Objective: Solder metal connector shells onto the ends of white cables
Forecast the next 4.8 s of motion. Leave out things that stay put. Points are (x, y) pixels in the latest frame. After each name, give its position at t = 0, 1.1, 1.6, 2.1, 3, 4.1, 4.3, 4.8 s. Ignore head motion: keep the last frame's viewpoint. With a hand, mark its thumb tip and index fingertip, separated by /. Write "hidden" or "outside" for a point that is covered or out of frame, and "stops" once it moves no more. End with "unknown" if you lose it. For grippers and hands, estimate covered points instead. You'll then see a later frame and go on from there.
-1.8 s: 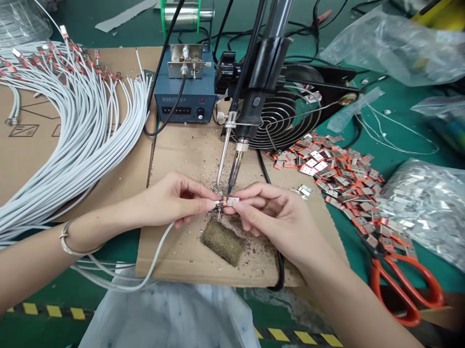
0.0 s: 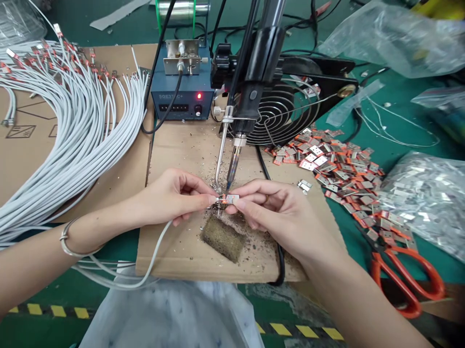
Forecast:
white cable: (157, 246) (158, 246) (159, 246) (158, 245) (158, 246) (159, 247) (156, 261) (135, 302)
metal and orange connector: (231, 199) (232, 200) (231, 199) (232, 199) (231, 198) (231, 203) (231, 217) (227, 248)
left hand: (216, 200)/(217, 206) (216, 200)/(217, 206) (215, 199)/(217, 205) (217, 201)/(218, 207) (216, 200)/(218, 206) (221, 210)/(203, 208) (220, 229)/(202, 221) (204, 258)/(189, 261)
right hand: (228, 201)/(229, 199) (230, 202)/(231, 198) (230, 202)/(231, 199) (231, 202)/(230, 198) (228, 199)/(230, 198) (227, 203)/(228, 202) (228, 220)/(229, 217) (226, 241)/(231, 233)

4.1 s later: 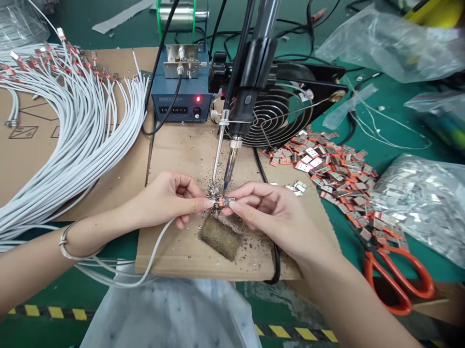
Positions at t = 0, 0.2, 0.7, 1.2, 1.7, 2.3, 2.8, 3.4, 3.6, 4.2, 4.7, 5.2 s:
white cable: (158, 245) (156, 258) (135, 296) (111, 300) (109, 280) (110, 276) (108, 276) (111, 275) (120, 275) (138, 253) (141, 244) (143, 242)
metal and orange connector: (227, 202) (228, 216) (223, 245) (169, 245) (146, 222) (139, 227) (131, 232) (136, 232) (161, 231) (221, 210) (226, 198) (227, 198)
brown cleaning sponge: (220, 238) (220, 238) (221, 237) (248, 199) (252, 204) (243, 218) (236, 219) (241, 219) (221, 235) stops
left hand: (218, 209)/(201, 208) (217, 228)/(200, 220) (201, 255)/(186, 258) (145, 261)/(131, 263) (128, 239)/(116, 245) (124, 242)/(113, 246) (121, 244)/(105, 248) (125, 242)/(112, 247) (140, 241)/(137, 248) (209, 217)/(204, 218) (214, 200)/(207, 206) (215, 198)/(208, 204)
right hand: (223, 203)/(225, 202) (225, 218)/(225, 216) (224, 239)/(228, 232) (245, 200)/(248, 195) (248, 206)/(250, 201) (234, 207)/(228, 202) (230, 214)/(221, 207) (234, 220)/(235, 215) (223, 242)/(223, 234) (219, 214)/(219, 209) (222, 200)/(223, 197) (226, 200)/(225, 195)

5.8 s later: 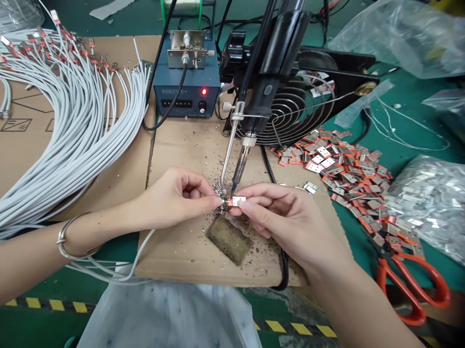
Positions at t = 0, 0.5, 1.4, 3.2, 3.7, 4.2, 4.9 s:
white cable: hidden hidden hidden (66, 171) (21, 145) hidden (234, 316)
left hand: (221, 202)/(214, 209) (221, 201)/(213, 208) (221, 204)/(214, 211) (78, 178)/(81, 170) (20, 148)/(51, 164) unknown

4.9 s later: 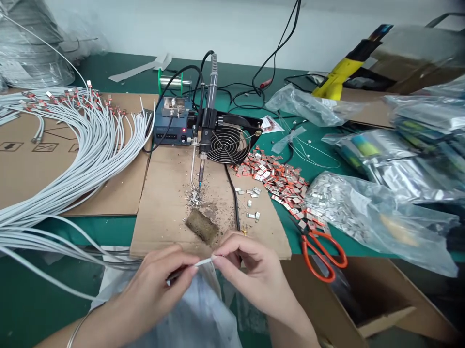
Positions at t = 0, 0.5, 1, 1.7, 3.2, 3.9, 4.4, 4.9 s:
white cable: (201, 263) (198, 263) (200, 259) (201, 260) (148, 311) (186, 271) (138, 253) (148, 234)
metal and orange connector: hidden hidden hidden hidden hidden hidden (270, 185) (248, 187)
left hand: (198, 269)/(204, 270) (193, 262)/(196, 281) (202, 260)/(198, 281) (196, 262)/(202, 270) (194, 261)/(187, 287) (189, 259)/(185, 288) (167, 228)/(167, 229) (190, 196)/(187, 200)
right hand: (212, 256)/(212, 263) (205, 261)/(204, 257) (203, 256)/(209, 269) (205, 257)/(209, 270) (201, 261)/(200, 253) (224, 238)/(217, 233) (273, 186)/(267, 188) unknown

